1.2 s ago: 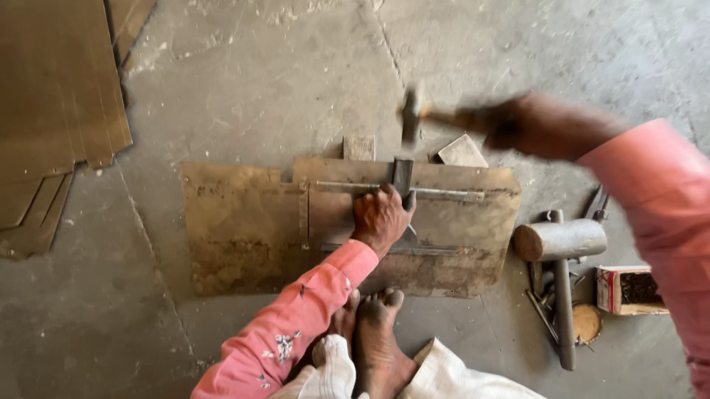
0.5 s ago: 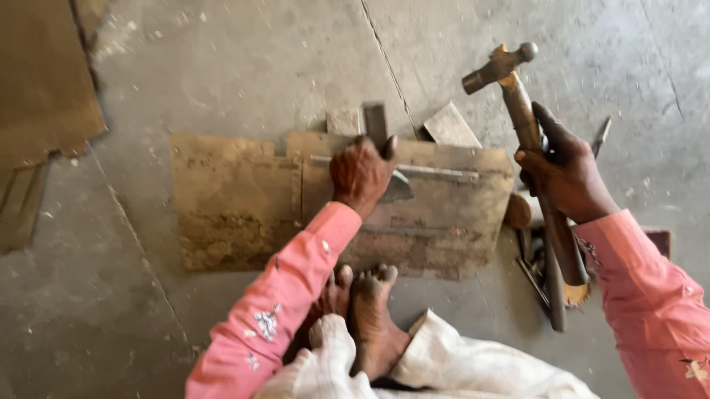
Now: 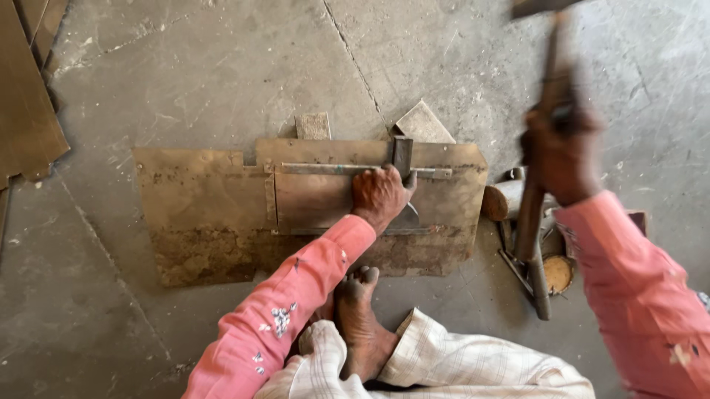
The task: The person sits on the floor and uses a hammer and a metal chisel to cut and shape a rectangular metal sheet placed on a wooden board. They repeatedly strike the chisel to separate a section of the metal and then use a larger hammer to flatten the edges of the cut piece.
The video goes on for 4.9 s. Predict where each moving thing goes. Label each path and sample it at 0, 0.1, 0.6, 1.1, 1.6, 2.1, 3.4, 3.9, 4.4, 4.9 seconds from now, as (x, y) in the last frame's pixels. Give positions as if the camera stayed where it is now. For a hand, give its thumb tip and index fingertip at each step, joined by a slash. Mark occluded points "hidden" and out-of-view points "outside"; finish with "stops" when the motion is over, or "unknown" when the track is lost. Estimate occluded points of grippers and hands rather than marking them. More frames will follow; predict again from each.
ball-peen hammer with wooden handle: (551, 94) (460, 144) (466, 262) (472, 300) stops
wide flat metal chisel: (403, 177) (398, 179) (460, 240) (441, 314) (439, 303) stops
metal sheet with two riveted rails: (311, 211) (311, 211) (311, 211) (318, 212) (221, 153) (237, 140) (235, 142) (229, 145) (238, 134) (233, 140)
left hand: (415, 172)/(390, 182) (415, 172)/(390, 181) (423, 171)/(408, 170) (297, 169)/(299, 164) (190, 69)/(181, 73) (229, 152)/(228, 134) (227, 160)/(228, 130) (204, 61)/(192, 42) (209, 96)/(211, 88) (207, 130)/(217, 103)
right hand: (520, 127)/(527, 89) (487, 156)/(478, 120) (450, 267)/(456, 238) (459, 319)/(483, 301) (289, 328)/(286, 263) (293, 300)/(284, 246) (290, 297)/(285, 243) (296, 301)/(284, 242) (295, 290)/(291, 237) (296, 302)/(285, 240)

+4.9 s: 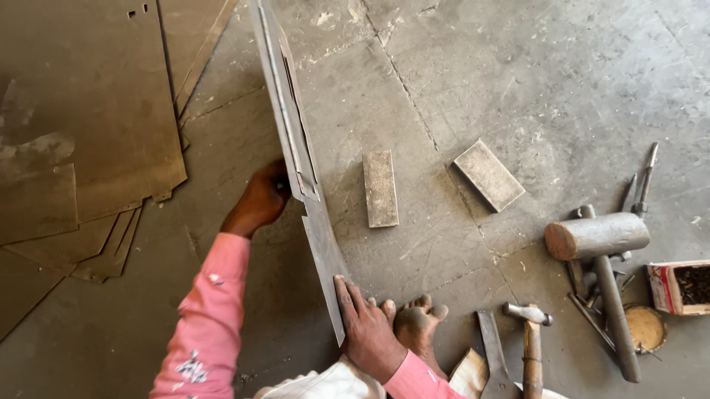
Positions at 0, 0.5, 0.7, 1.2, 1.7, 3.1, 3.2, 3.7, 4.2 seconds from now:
ball-peen hammer with wooden handle: (531, 354) (531, 354) (526, 337) (518, 330) (430, 210) (411, 213) (411, 212) (417, 233) (419, 210)
metal sheet with two riveted rails: (304, 188) (241, 197) (243, 196) (348, 188) (364, 209) (366, 212) (365, 212) (364, 212) (368, 219)
left hand: (285, 180)/(294, 159) (209, 164)/(188, 164) (206, 182)/(174, 184) (312, 183)/(286, 182) (337, 201)/(299, 192) (340, 202)/(303, 195) (339, 201)/(301, 194) (337, 202)/(302, 196) (341, 210)/(309, 203)
right hand: (350, 334)/(343, 276) (422, 337)/(412, 309) (495, 357)/(530, 325) (501, 349)/(529, 303) (449, 249)/(451, 213) (439, 243)/(427, 213) (436, 244)/(426, 214) (441, 262)/(431, 235) (438, 241)/(433, 215)

